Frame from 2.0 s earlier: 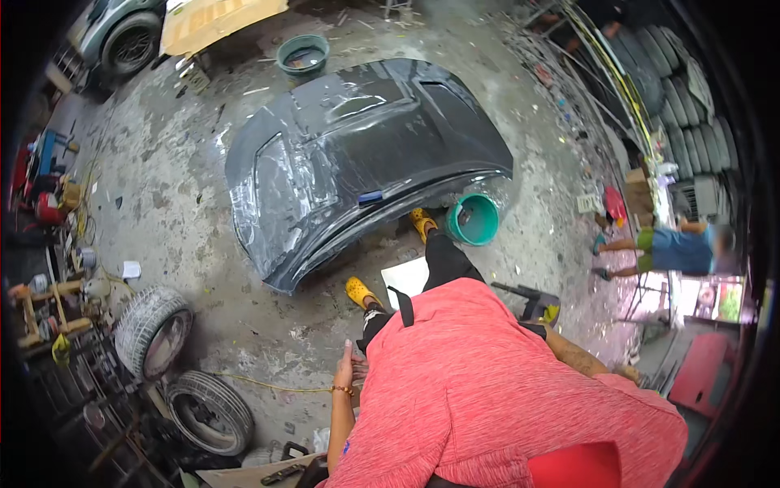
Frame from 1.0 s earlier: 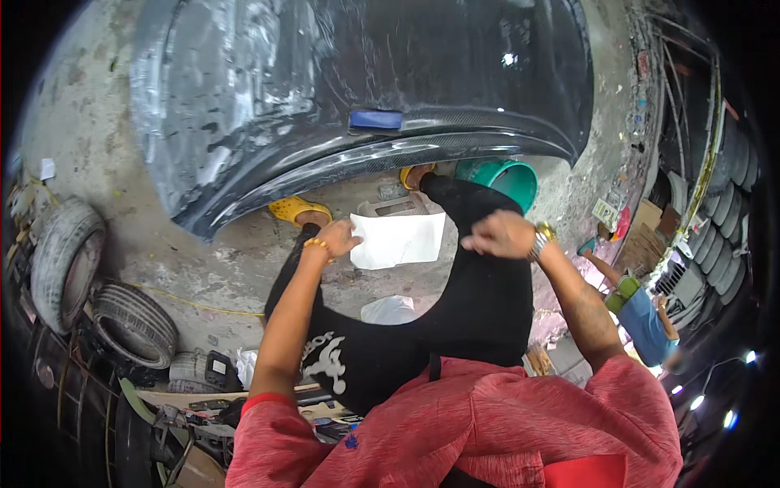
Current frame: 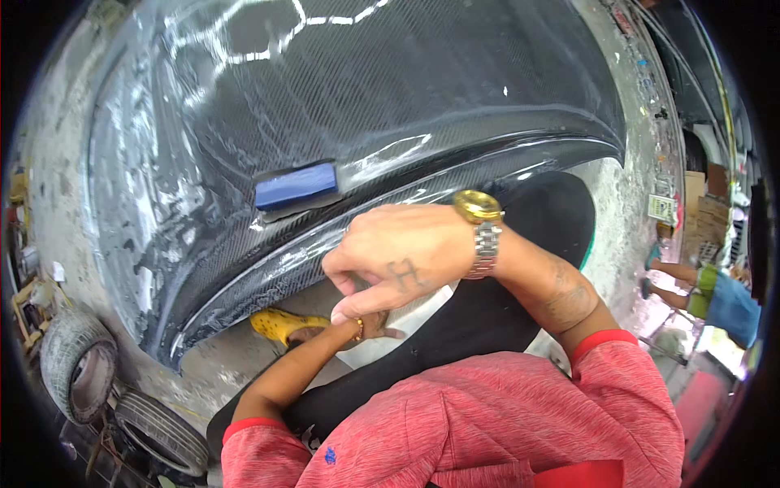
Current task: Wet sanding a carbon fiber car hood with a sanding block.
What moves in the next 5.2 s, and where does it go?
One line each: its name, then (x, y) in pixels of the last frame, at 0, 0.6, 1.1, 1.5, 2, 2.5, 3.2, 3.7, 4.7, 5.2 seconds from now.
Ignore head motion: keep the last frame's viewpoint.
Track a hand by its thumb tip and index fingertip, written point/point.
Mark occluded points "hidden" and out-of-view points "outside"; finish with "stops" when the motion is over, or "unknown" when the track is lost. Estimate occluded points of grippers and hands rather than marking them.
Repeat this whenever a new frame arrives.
blue sanding block wrapped in sandpaper: (296, 188) (296, 188) (299, 160) (310, 145) (317, 181) (456, 76) (275, 100) (268, 167) (199, 91) (461, 120)
left hand: (401, 336)/(391, 310) (348, 238)/(335, 203) (310, 178)/(292, 148) (320, 141)/(317, 132) (305, 159)/(317, 152) (443, 42)/(461, 58) (282, 113)/(269, 93) (271, 167)/(269, 129) (202, 105)/(196, 82) (443, 136)/(454, 114)
right hand: (344, 324)/(367, 287) (605, 210)/(593, 209) (506, 223)/(506, 229) (501, 216)/(498, 224) (504, 208)/(496, 210) (556, 74)/(518, 86) (351, 61)/(353, 18) (353, 64)/(356, 21) (360, 57)/(360, 16) (510, 102)/(518, 71)

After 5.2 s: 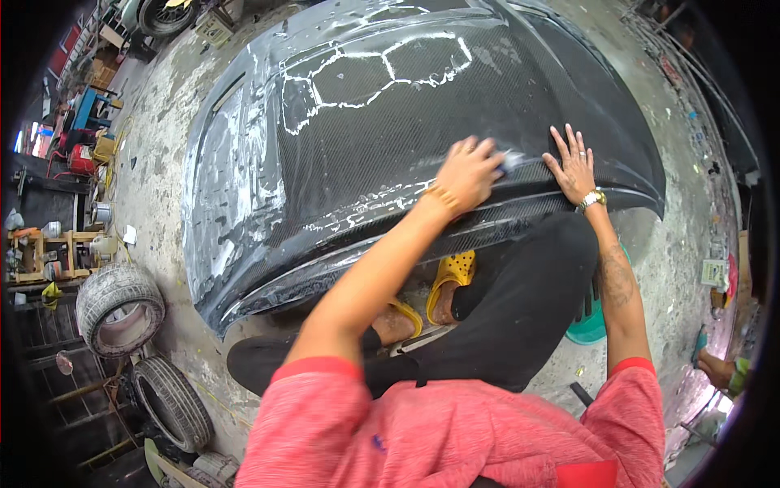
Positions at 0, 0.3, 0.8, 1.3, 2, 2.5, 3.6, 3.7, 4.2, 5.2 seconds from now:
blue sanding block wrapped in sandpaper: (494, 168) (333, 213) (382, 177) (352, 219) (365, 215) (367, 236) (384, 230) (384, 230) (389, 227) (346, 228)
left hand: (481, 182)/(490, 164) (352, 217)/(356, 193) (376, 166)/(381, 151) (330, 210)/(342, 196) (350, 213)/(351, 190) (342, 220)/(349, 189) (355, 214)/(373, 195) (356, 214)/(374, 196) (360, 212)/(380, 195) (297, 209)/(333, 198)
right hand: (547, 159)/(554, 130) (554, 154)/(558, 130) (514, 144)/(511, 129) (367, 227)/(380, 221) (387, 192)/(384, 183) (376, 197)/(381, 208) (383, 191)/(386, 190) (384, 191)/(387, 190) (382, 188)/(390, 187) (354, 249)/(355, 208)

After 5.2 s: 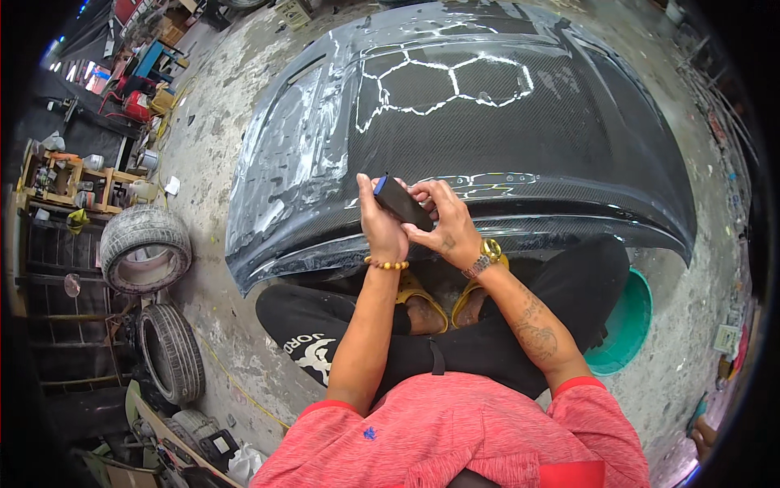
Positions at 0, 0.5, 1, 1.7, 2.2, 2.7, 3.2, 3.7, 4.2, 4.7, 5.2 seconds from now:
blue sanding block wrapped in sandpaper: (402, 204) (389, 204) (388, 71) (387, 41) (431, 47) (389, 52) (452, 46) (532, 48) (562, 55) (479, 41) (403, 46)
left hand: (361, 177)/(396, 175) (398, 194)/(386, 195) (396, 67)/(387, 69) (392, 39)/(384, 44) (444, 43)/(429, 43) (397, 50)/(386, 51) (460, 49)/(447, 47) (543, 48)/(533, 45) (565, 50)/(555, 44) (489, 35)/(473, 34) (417, 44)/(401, 44)
right hand: (405, 225)/(414, 188) (542, 128)/(547, 98) (574, 150)/(587, 124) unknown

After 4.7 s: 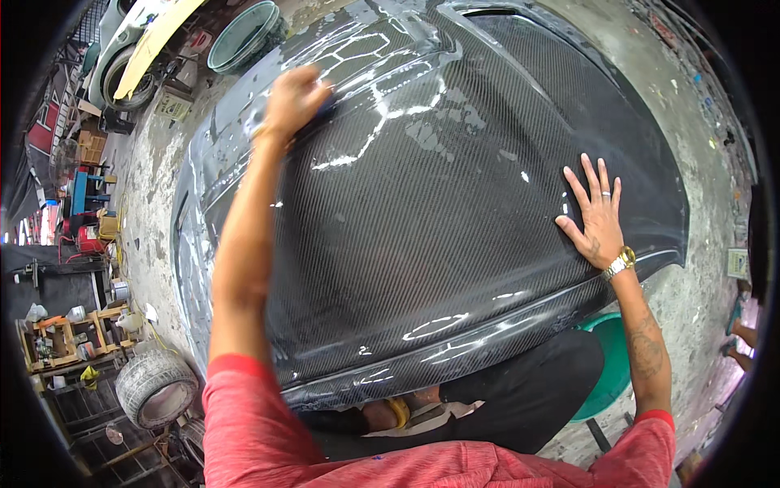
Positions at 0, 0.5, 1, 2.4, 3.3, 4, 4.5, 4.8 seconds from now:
blue sanding block wrapped in sandpaper: (322, 100) (237, 166) (303, 124) (267, 287) (220, 196) (224, 224) (221, 230) (282, 364)
left hand: (330, 84)/(310, 95) (250, 155)/(235, 163) (318, 116)/(306, 119) (265, 275)/(264, 282) (216, 185)/(221, 189) (222, 213)/(224, 225) (222, 217)/(224, 230) (287, 351)/(283, 360)

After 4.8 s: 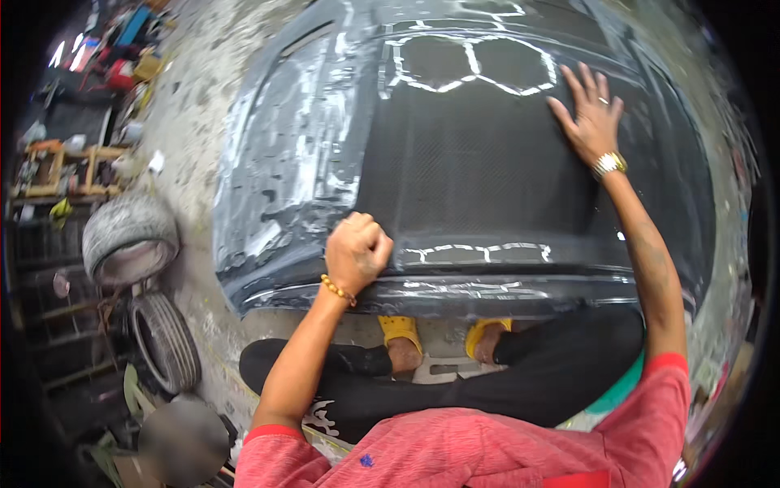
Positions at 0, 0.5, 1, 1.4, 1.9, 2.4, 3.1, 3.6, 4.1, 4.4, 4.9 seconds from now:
blue sanding block wrapped in sandpaper: (369, 245) (373, 167) (353, 166) (435, 221) (425, 223) (358, 229) (455, 227) (181, 285) (231, 307) (197, 268) (228, 257)
low plastic stool with white cover: (448, 370) (448, 370) (448, 370) (448, 370) (448, 370) (448, 370) (448, 370) (448, 370) (443, 372) (425, 382) (400, 382)
left hand: (384, 233)/(374, 242) (390, 155)/(377, 164) (364, 154)/(355, 162) (492, 224)/(479, 225) (465, 218)/(454, 219) (389, 217)/(381, 223) (507, 217)/(495, 221) (161, 275)/(168, 283) (209, 261)/(207, 241) (185, 231)/(198, 230) (220, 224)/(224, 234)
right hand: (552, 102)/(565, 68) (556, 102)/(567, 67) (558, 103)/(568, 66) (563, 93)/(572, 61) (637, 228)/(647, 201) (639, 231)/(648, 206) (640, 234)/(651, 208) (548, 356)/(548, 346) (552, 355)/(556, 346) (546, 361)/(551, 354) (529, 370)/(536, 363)

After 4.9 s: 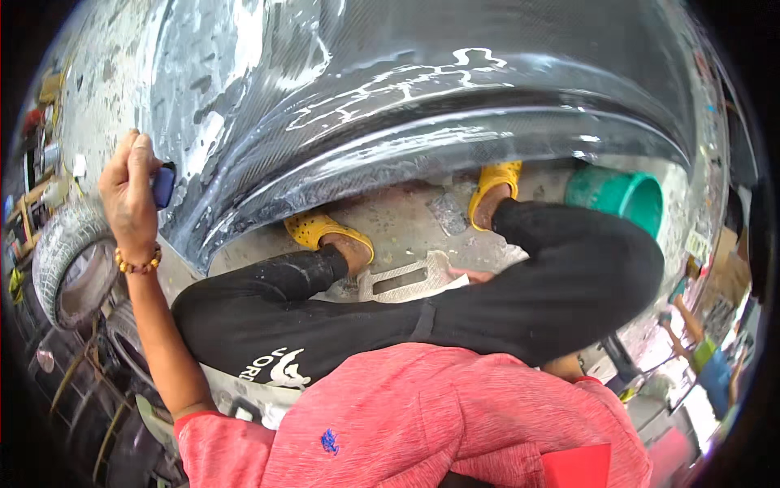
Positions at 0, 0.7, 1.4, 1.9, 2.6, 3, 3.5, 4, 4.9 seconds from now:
blue sanding block wrapped in sandpaper: (161, 185) (337, 180) (417, 130) (277, 197) (286, 179) (319, 170) (249, 196) (204, 243) (199, 222)
low plastic stool with white cover: (412, 283) (399, 274) stops
left hand: (140, 143)/(150, 157) (362, 168)/(352, 174) (482, 150)/(474, 147) (293, 170)/(291, 188) (310, 156)/(307, 168) (361, 143)/(355, 154) (270, 174)/(270, 187) (205, 218)/(210, 224) (199, 213)/(190, 215)
right hand: (550, 234)/(553, 226) (591, 189)/(588, 194) (581, 208)/(578, 210) (589, 209)/(584, 209) (545, 84)/(525, 73) (533, 77)/(548, 34) (541, 75)/(555, 34) (546, 70)/(556, 32) (546, 70)/(557, 32)

